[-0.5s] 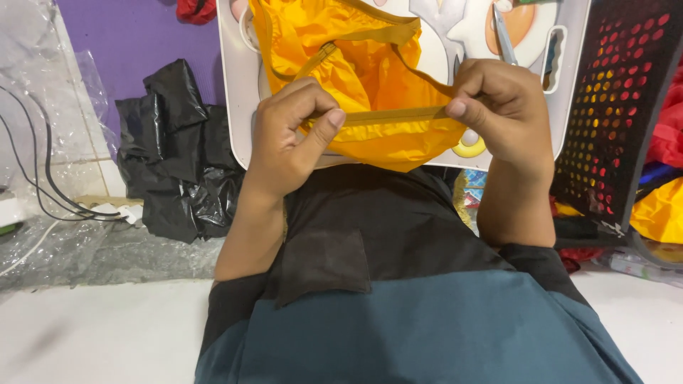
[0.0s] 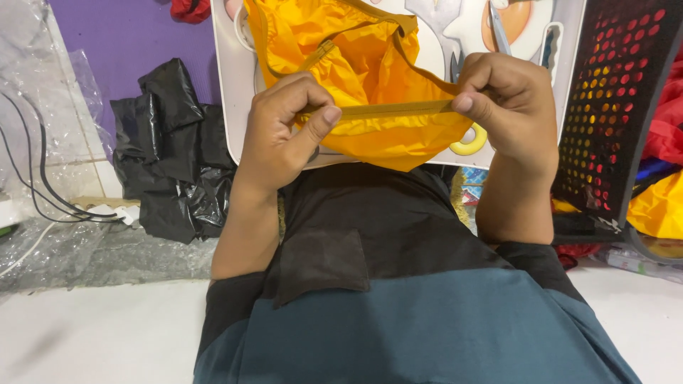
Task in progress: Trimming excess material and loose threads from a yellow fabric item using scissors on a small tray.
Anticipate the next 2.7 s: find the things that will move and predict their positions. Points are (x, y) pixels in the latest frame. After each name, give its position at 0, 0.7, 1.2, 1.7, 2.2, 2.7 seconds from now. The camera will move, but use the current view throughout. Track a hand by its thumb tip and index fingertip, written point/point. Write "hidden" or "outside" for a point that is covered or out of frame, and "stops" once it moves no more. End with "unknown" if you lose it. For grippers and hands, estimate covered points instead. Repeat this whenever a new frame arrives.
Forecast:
yellow fabric item with dark yellow trim: (361, 80) (376, 86) (452, 107) (398, 102) (369, 124) (363, 106)
left hand: (339, 114)/(329, 120) (332, 107)/(328, 119) (410, 163)/(402, 141) (400, 200)/(408, 159) outside outside
right hand: (456, 103)/(465, 107) (502, 88)/(517, 114) (609, 150)/(642, 139) (458, 152)/(466, 146) (490, 113)/(499, 115) (536, 119)/(537, 116)

